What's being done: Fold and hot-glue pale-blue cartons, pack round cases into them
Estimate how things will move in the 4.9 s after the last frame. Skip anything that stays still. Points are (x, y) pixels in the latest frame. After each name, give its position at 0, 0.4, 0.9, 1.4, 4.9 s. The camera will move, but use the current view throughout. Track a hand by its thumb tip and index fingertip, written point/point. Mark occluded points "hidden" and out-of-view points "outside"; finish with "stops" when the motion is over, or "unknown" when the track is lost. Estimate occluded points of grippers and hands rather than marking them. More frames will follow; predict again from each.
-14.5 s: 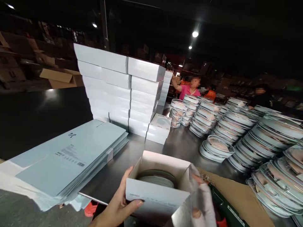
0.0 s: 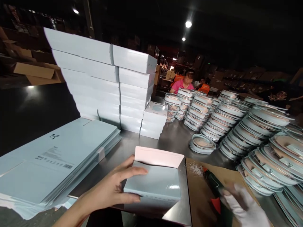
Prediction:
pale-blue carton: (154, 181) (153, 187) (153, 183) (179, 120) (159, 106)
pale-blue carton: (56, 154) (56, 154) (56, 154) (56, 154) (149, 206)
green hot glue gun: (218, 189) (220, 195) (220, 195) (220, 195) hidden
left hand: (138, 200)/(147, 175) (136, 199)/(134, 172) (135, 192)/(141, 184) (100, 162)/(101, 149) (145, 226)/(151, 195)
right hand: (216, 188)/(216, 171) (166, 225)/(168, 177) (170, 203)/(175, 177) (175, 148)/(182, 137) unknown

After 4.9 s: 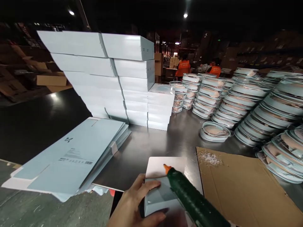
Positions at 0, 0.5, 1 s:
pale-blue carton: (162, 192) (166, 195) (164, 200)
left hand: (159, 211)/(162, 184) (153, 209)/(155, 185) (150, 214)/(150, 189)

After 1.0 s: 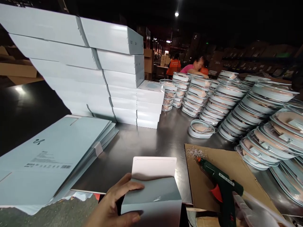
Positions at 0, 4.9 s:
pale-blue carton: (152, 195) (156, 158)
green hot glue gun: (223, 183) (177, 165)
left hand: (138, 211)/(138, 186) (152, 173)/(153, 152)
right hand: (230, 183)/(230, 192) (181, 175)/(184, 162)

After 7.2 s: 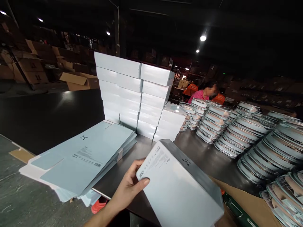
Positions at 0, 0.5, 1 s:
pale-blue carton: (179, 186) (173, 183) hidden
left hand: (148, 177)/(148, 165) (146, 218)/(148, 156) (99, 157)/(98, 142)

